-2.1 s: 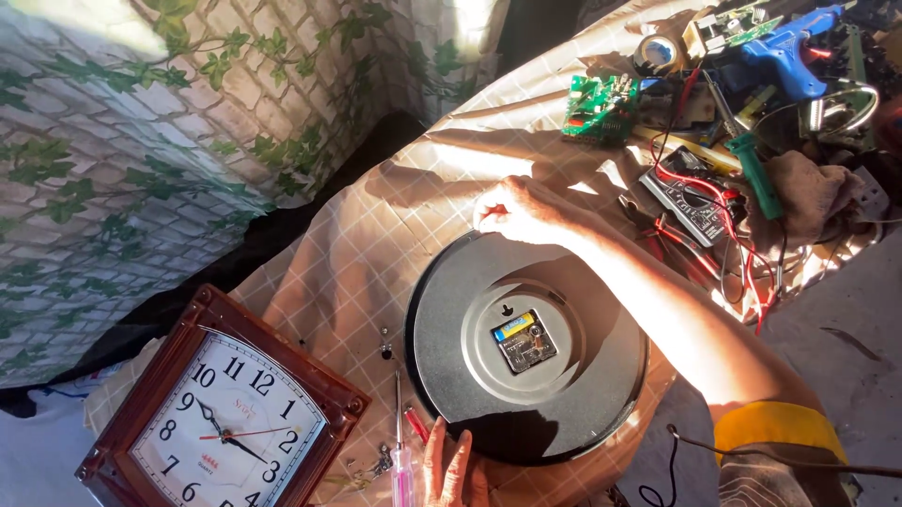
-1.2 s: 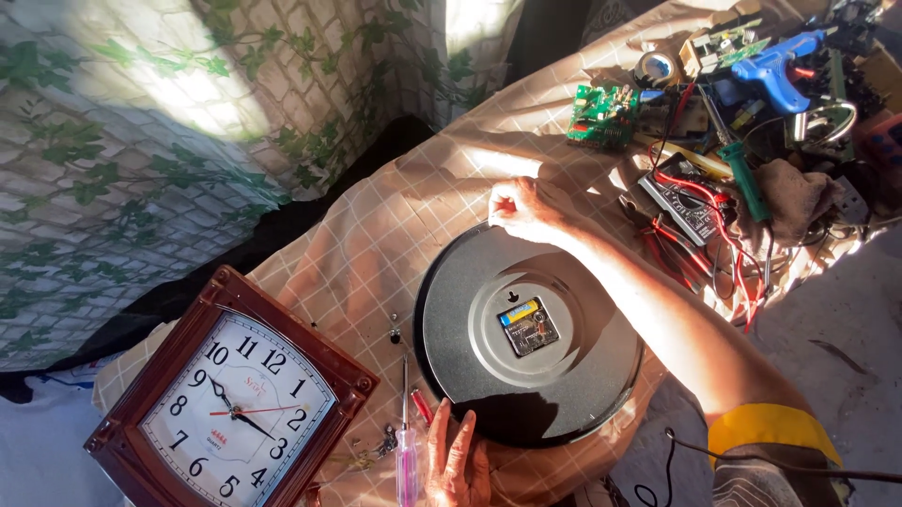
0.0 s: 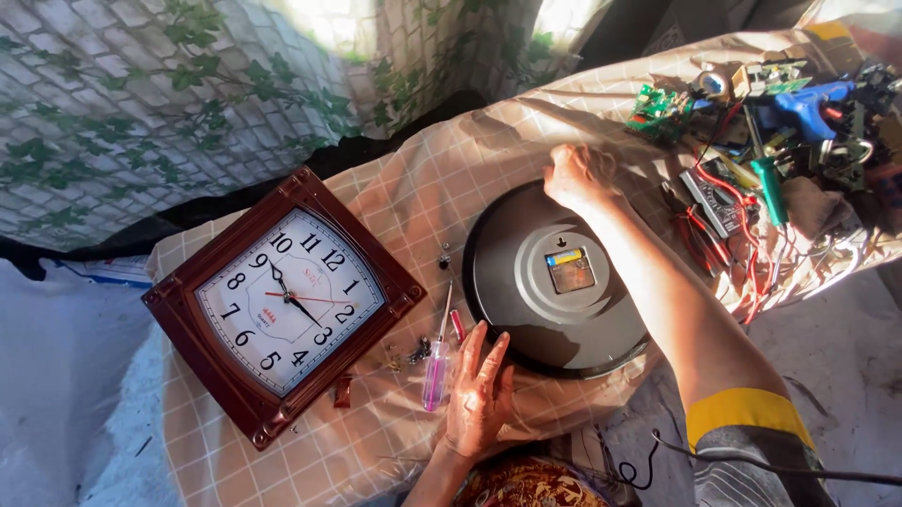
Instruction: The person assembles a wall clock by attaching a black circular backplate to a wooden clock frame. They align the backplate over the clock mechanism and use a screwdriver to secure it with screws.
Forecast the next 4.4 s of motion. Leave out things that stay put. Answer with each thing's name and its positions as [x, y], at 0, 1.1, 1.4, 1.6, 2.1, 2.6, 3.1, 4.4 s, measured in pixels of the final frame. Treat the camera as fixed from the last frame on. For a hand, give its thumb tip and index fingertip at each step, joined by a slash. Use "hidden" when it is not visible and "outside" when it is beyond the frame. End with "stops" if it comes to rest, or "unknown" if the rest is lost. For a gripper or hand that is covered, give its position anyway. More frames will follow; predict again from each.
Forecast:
right hand: [552, 171]/[558, 174] [556, 175]/[556, 176] [547, 173]/[550, 178] [564, 169]/[555, 175] [551, 177]/[563, 180] [558, 172]/[554, 177] [562, 170]/[566, 177] [443, 251]/[442, 253]

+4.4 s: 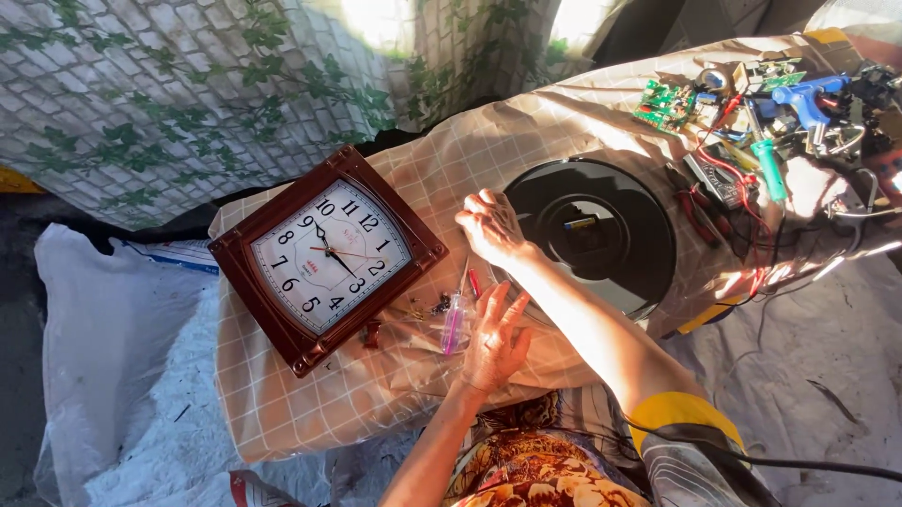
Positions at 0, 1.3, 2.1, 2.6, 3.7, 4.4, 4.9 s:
right hand: [465, 225]/[464, 227] [532, 221]/[534, 215] [684, 226]/[684, 231] [668, 224]/[658, 229] [677, 228]/[661, 222] [675, 231]/[674, 230] [672, 233]/[670, 229]

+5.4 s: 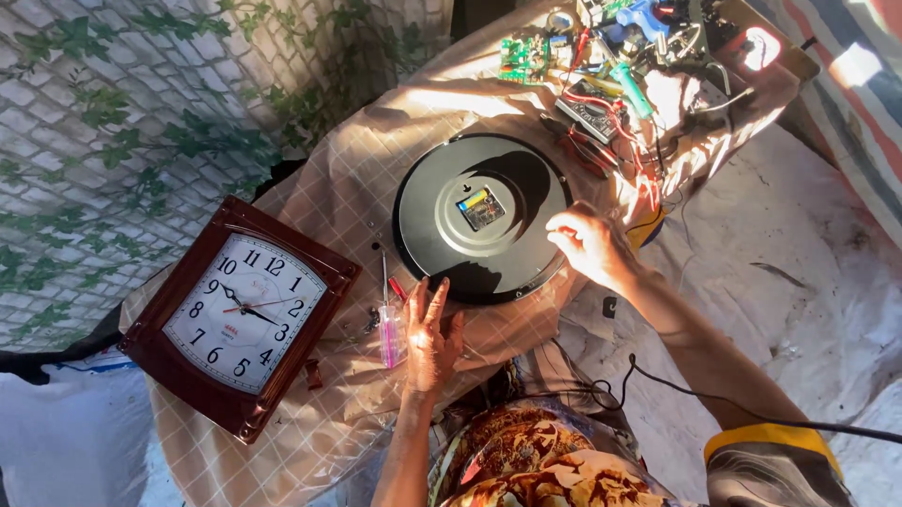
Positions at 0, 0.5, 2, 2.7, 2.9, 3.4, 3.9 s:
round black wall clock: [482, 218] [482, 218] [482, 217] [473, 194] [477, 182] stops
left hand: [458, 313]/[446, 281] [454, 315]/[440, 284] [460, 308]/[450, 298] [499, 277]/[489, 279] [510, 268]/[500, 269] [478, 269]/[471, 267] [508, 262]/[494, 266]
right hand: [554, 234]/[551, 226] [452, 266]/[455, 265] [579, 259]/[579, 245] [561, 198]/[565, 180] [573, 193]/[573, 184] [579, 221]/[583, 214] [570, 202]/[572, 188]

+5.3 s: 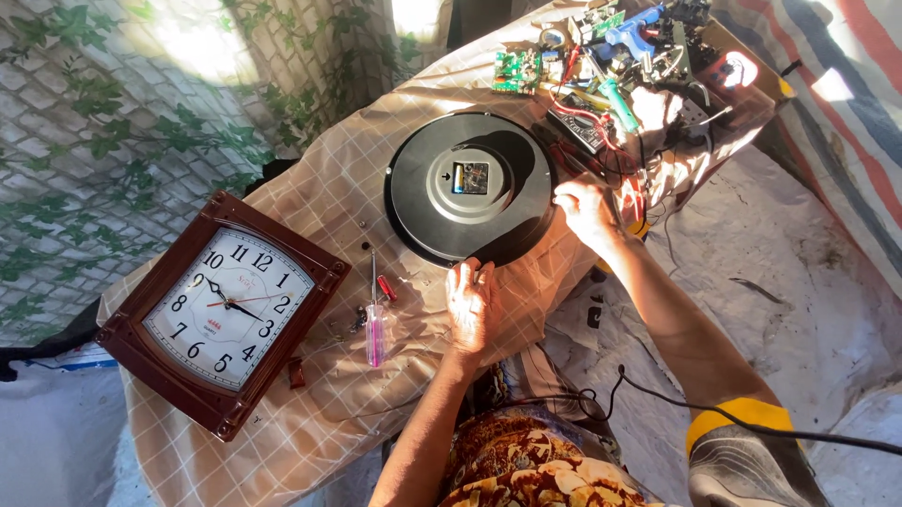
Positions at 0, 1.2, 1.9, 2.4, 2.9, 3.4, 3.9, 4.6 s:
left hand: [488, 277]/[492, 270] [376, 174]/[379, 169] [388, 172]/[393, 168] [389, 174]/[387, 173] [387, 174]/[391, 169] [388, 172]/[391, 169] [387, 173]/[387, 171] [392, 172]/[382, 167]
right hand: [557, 199]/[554, 199] [530, 215]/[534, 192] stops

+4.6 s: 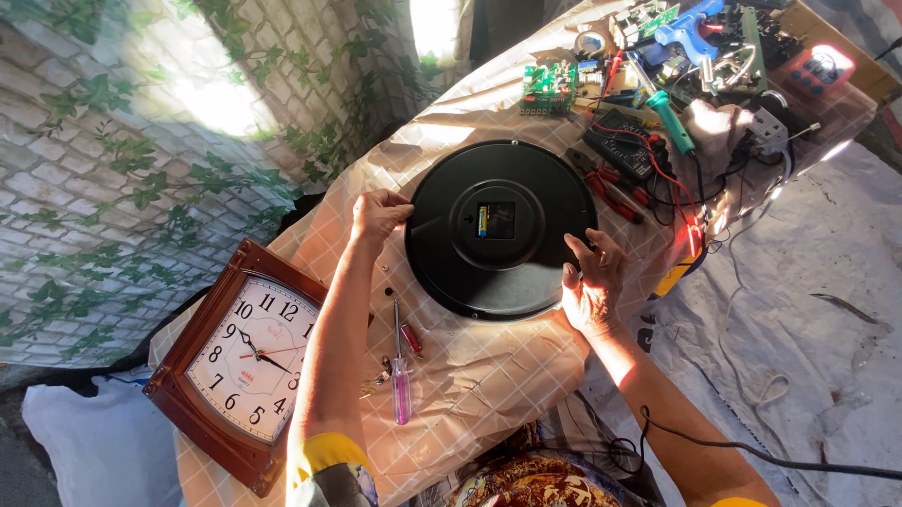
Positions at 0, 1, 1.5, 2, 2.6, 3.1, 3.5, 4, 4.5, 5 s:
round black wall clock: [500, 230] [498, 237] [497, 247] [496, 249] [493, 256] [493, 258] [496, 256] [504, 254] stops
left hand: [414, 206]/[404, 200] [407, 216]/[403, 213] [401, 233]/[402, 227] [400, 242]/[401, 233] [407, 249]/[405, 242] [405, 271]/[404, 247] [398, 267]/[399, 257] [412, 269]/[401, 249] [413, 274]/[391, 244] [415, 272]/[391, 242]
right hand: [566, 268]/[565, 236] [576, 269]/[568, 240] [580, 270]/[567, 242] [581, 273]/[567, 245] [582, 270]/[569, 245] [579, 264]/[572, 243] [576, 279]/[578, 256] [501, 302]/[497, 292] [401, 270]/[405, 266] [397, 261]/[400, 258]

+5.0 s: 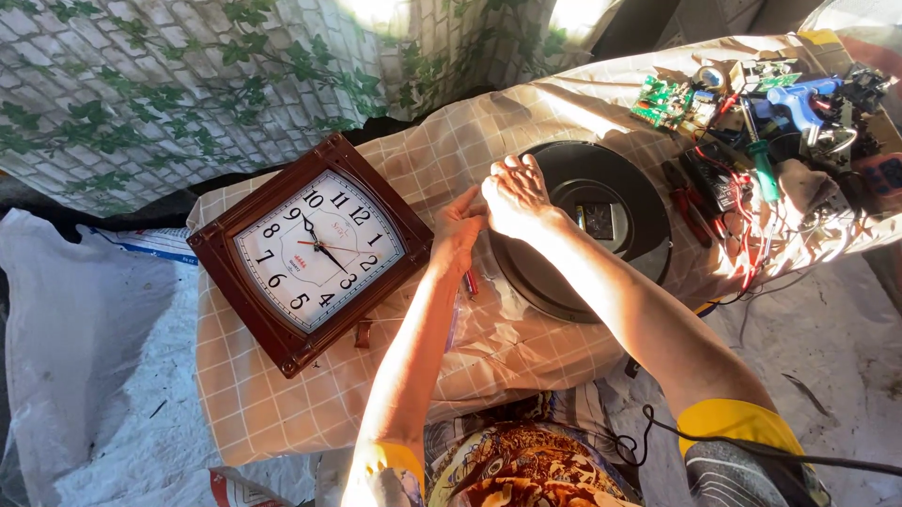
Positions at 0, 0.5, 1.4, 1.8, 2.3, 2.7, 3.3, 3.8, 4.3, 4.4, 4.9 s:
left hand: [492, 220]/[474, 186] [492, 224]/[478, 186] [493, 228]/[479, 188] [494, 222]/[479, 189] [491, 227]/[481, 191] [491, 221]/[496, 207] [487, 217]/[491, 218] [492, 219]/[498, 216] stops
right hand: [492, 201]/[493, 199] [497, 203]/[496, 203] [499, 203]/[498, 202] [494, 211]/[493, 210] [502, 195]/[501, 197] [536, 205]/[533, 211] [631, 299]/[628, 298] [637, 307]/[633, 303] [637, 306]/[639, 296] [650, 307]/[660, 294] [642, 304]/[646, 294]

